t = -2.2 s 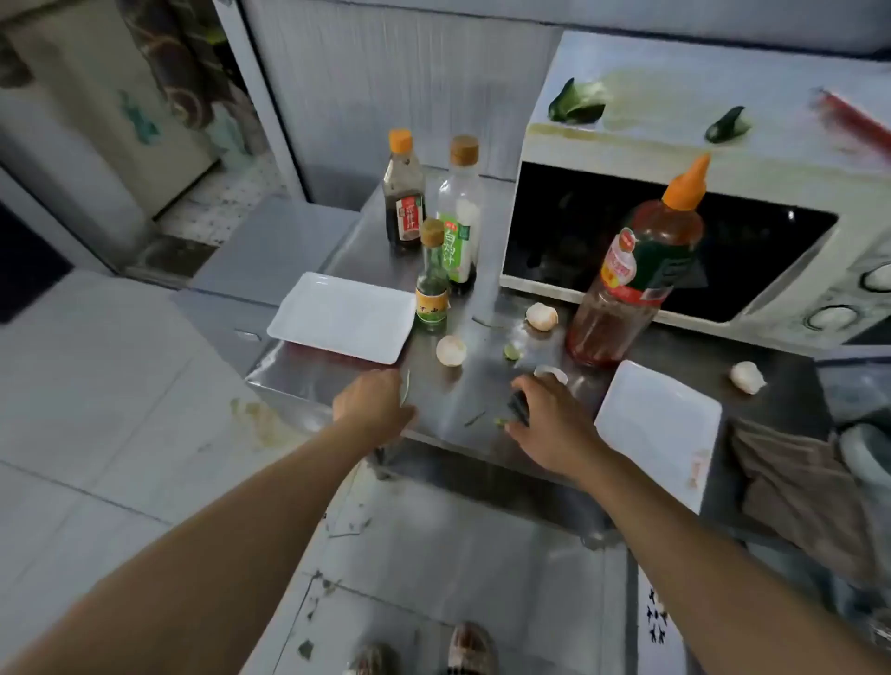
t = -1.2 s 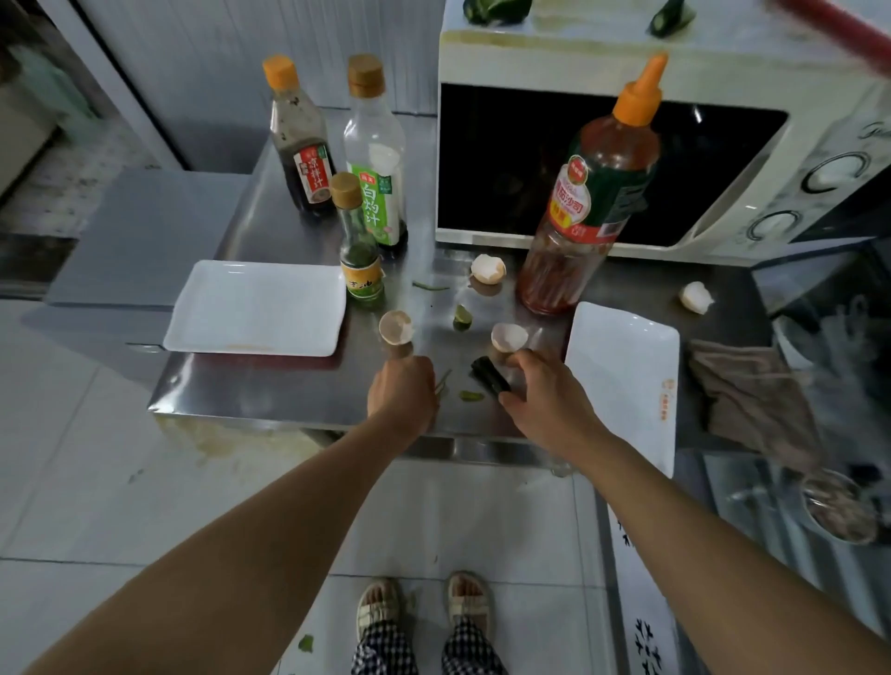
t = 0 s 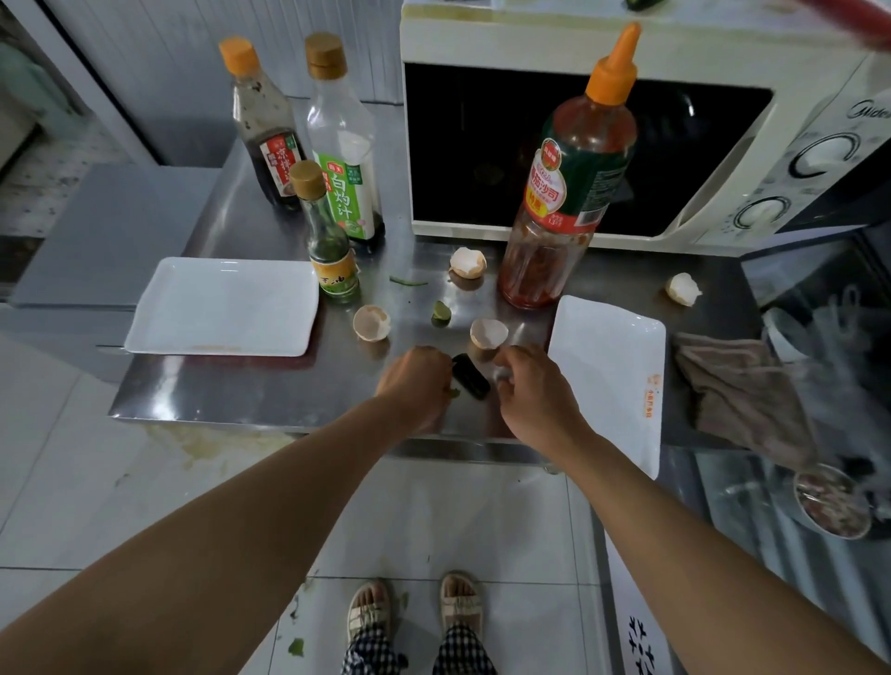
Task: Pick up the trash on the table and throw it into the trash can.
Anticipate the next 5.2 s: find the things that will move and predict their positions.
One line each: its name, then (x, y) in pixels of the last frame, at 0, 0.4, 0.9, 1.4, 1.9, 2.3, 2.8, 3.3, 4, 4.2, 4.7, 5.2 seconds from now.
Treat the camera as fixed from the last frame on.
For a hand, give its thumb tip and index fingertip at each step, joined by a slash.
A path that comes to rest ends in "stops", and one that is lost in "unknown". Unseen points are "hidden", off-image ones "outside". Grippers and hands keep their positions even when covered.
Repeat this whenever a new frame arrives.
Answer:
dark green cucumber chunk: (471, 376) (465, 369) (464, 339) (469, 299) (463, 298) (452, 294) (476, 290) (496, 300) (497, 308) (498, 308) (517, 277) (562, 282)
small round cucumber end: (440, 313) (440, 313) (440, 313) (440, 313) (440, 313) (440, 313) (440, 313) (438, 315) (436, 317) (430, 317) (419, 292) (442, 282)
left hand: (450, 382)/(443, 379) (413, 357)/(416, 350) (406, 305)/(403, 305) (397, 302)/(406, 275) (397, 300)/(403, 283) (388, 278)/(393, 281) (424, 298)/(421, 290) (445, 313)/(435, 305) (432, 311)/(431, 313) (424, 310)/(423, 314) (411, 297)/(408, 286) (431, 280)/(431, 276)
right hand: (499, 376)/(491, 358) (461, 372)/(474, 352) (460, 345)/(469, 325) (462, 306)/(470, 281) (459, 305)/(465, 280) (455, 301)/(458, 277) (477, 296)/(477, 272) (489, 309)/(493, 294) (491, 311)/(498, 294) (492, 312)/(497, 294) (518, 285)/(511, 266) (556, 290)/(552, 242)

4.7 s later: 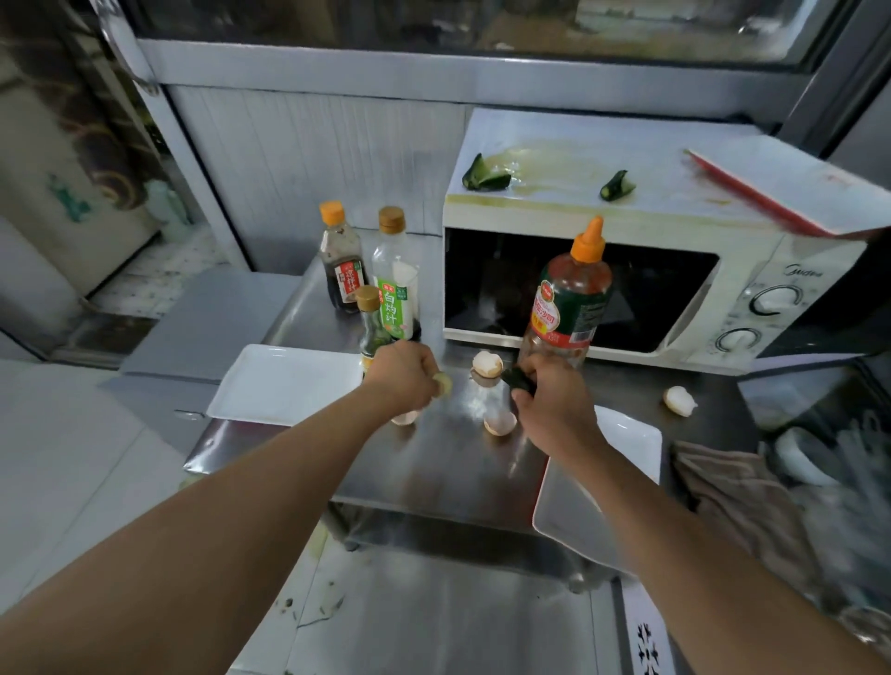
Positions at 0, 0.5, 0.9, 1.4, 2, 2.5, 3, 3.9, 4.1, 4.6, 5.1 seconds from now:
dark green cucumber chunk: (518, 379) (547, 383) (577, 499) outside hidden hidden hidden hidden hidden hidden hidden
small round cucumber end: (441, 384) (458, 378) (470, 450) outside hidden hidden hidden hidden hidden hidden hidden
left hand: (435, 388)/(433, 379) (450, 376)/(449, 374) (462, 447)/(459, 449) outside unknown
right hand: (520, 385)/(516, 369) (545, 391)/(543, 354) (577, 512)/(587, 490) outside unknown

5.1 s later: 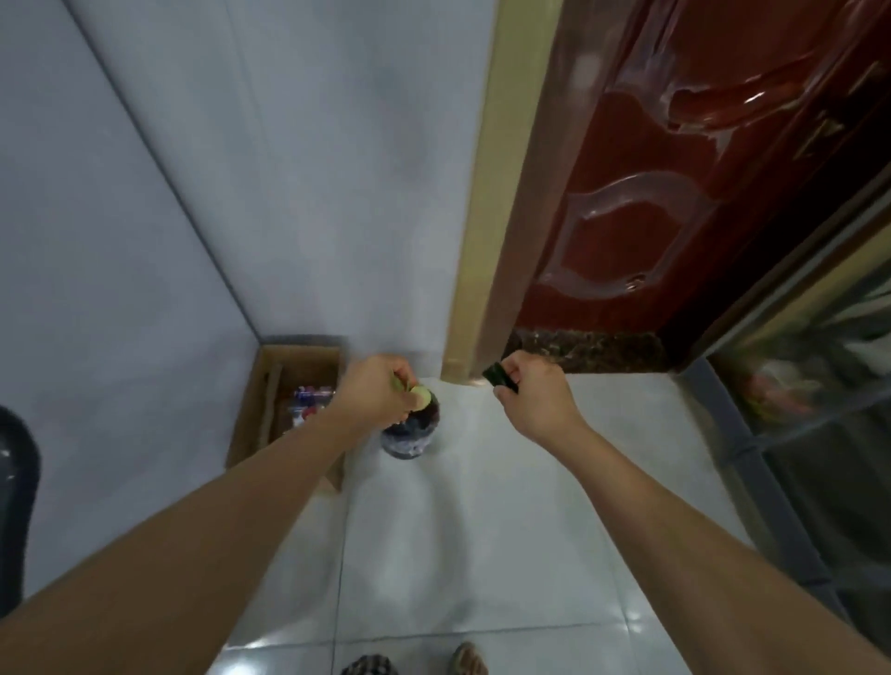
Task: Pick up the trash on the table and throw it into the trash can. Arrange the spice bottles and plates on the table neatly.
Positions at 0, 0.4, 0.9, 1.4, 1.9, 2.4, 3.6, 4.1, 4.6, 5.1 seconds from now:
dark green cucumber chunk: (498, 376) (464, 349) (446, 302) (447, 299) (434, 358) (412, 408) hidden hidden hidden hidden
small round cucumber end: (419, 397) (407, 364) (409, 322) (441, 319) (426, 377) (411, 416) hidden hidden hidden hidden
left hand: (422, 397)/(414, 396) (412, 361)/(405, 361) (412, 318)/(405, 320) (445, 315)/(438, 320) (428, 373)/(424, 377) (407, 417)/(409, 416) (432, 368)/(410, 366) (435, 319)/(410, 312) (434, 389)/(377, 390) outside
right hand: (496, 384)/(505, 373) (464, 352)/(465, 347) (448, 303)/(446, 296) (449, 301)/(443, 296) (437, 359)/(429, 354) (415, 410)/(410, 406) (445, 352)/(420, 341) (459, 293)/(423, 282) (443, 322)/(385, 320) (327, 618)/(155, 652)

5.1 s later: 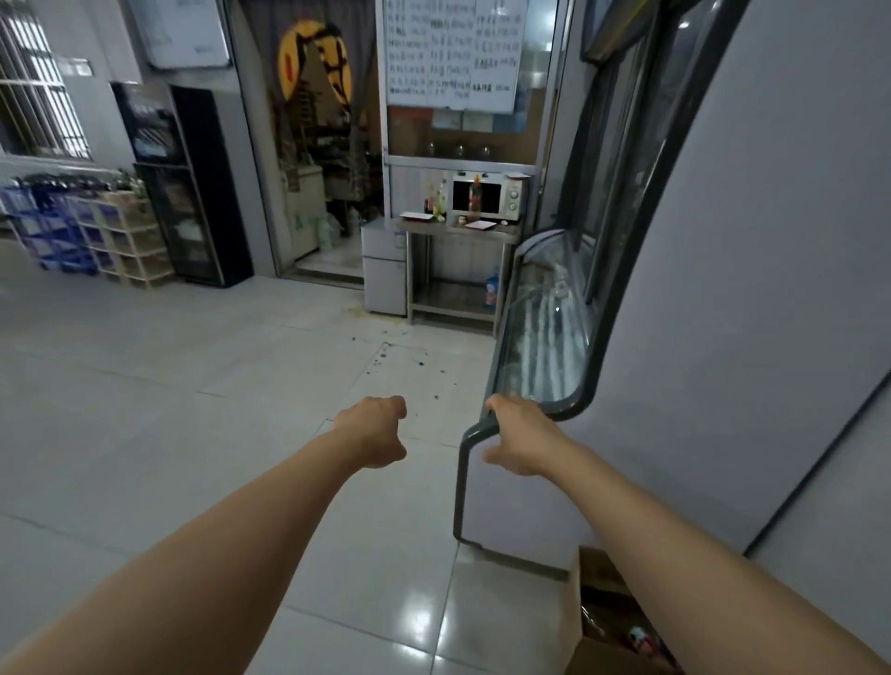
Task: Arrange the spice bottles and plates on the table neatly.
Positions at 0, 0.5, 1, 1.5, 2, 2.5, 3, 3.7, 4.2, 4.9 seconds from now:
left hand: (400, 444)/(401, 406) (319, 356)/(324, 331) (338, 291)/(340, 276) (351, 243)/(354, 234) (382, 227)/(385, 219) (396, 211)/(398, 206) (405, 201)/(408, 197) (427, 200)/(429, 197) (435, 202)/(437, 199) (442, 220)/(446, 215)
right hand: (483, 451)/(487, 399) (381, 361)/(389, 325) (380, 294)/(386, 273) (380, 248)/(387, 233) (398, 228)/(404, 218) (412, 212)/(417, 204) (419, 199)/(426, 192) (442, 195)/(447, 191) (451, 198)/(457, 197) (458, 212)/(464, 211)

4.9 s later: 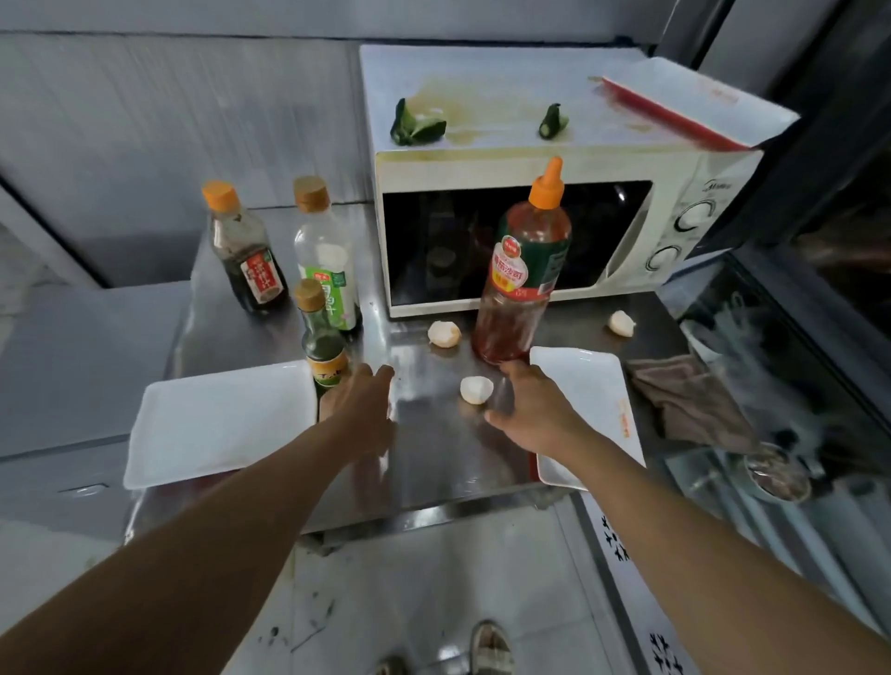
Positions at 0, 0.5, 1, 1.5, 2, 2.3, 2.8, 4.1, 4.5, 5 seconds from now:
round eggshell half: (375, 416) (375, 416) (387, 415) (401, 403) (435, 340) (451, 326) (463, 346) (485, 365) (471, 369) (410, 404)
pale eggshell half: (476, 390) (476, 390) (476, 388) (476, 389) (490, 373) (509, 375) (544, 370) (618, 323) (606, 328) (483, 384)
left hand: (388, 427)/(388, 373) (389, 420)/(388, 386) (392, 425)/(382, 389) (411, 414)/(399, 385) (444, 359)/(430, 329) (461, 351)/(448, 318) (467, 362)/(461, 339) (489, 379)/(477, 361) (478, 377)/(462, 364) (423, 417)/(405, 392)
right hand: (482, 408)/(496, 374) (475, 398)/(481, 366) (465, 396)/(474, 365) (471, 386)/(473, 375) (484, 379)/(487, 363) (500, 381)/(505, 360) (540, 376)/(541, 355) (618, 328)/(624, 314) (602, 334)/(608, 321) (472, 389)/(475, 369)

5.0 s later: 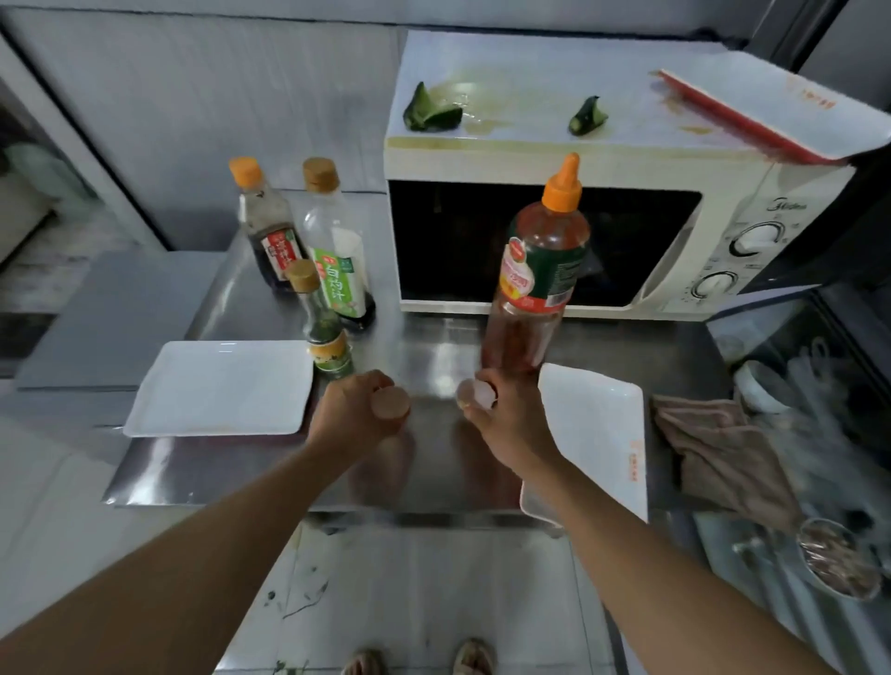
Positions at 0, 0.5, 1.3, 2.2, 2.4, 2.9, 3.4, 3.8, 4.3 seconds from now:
round eggshell half: (390, 402) (352, 415) (413, 403) (405, 402) (393, 381) (346, 303) (322, 186) (332, 113) (341, 116)
pale eggshell half: (476, 394) (412, 410) (415, 396) (405, 399) (393, 378) (348, 299) (322, 181) (331, 109) (341, 113)
left hand: (404, 417)/(392, 389) (371, 421)/(350, 392) (430, 411)/(412, 381) (418, 417)/(406, 382) (403, 404)/(394, 362) (367, 321)/(350, 278) (346, 199)/(320, 157) (362, 125)/(330, 92) (368, 123)/(337, 99)
right hand: (461, 397)/(469, 377) (404, 420)/(411, 389) (445, 422)/(456, 368) (448, 410)/(460, 359) (442, 398)/(457, 345) (415, 329)/(448, 266) (421, 198)/(459, 134) (463, 116)/(444, 50) (452, 132)/(404, 90)

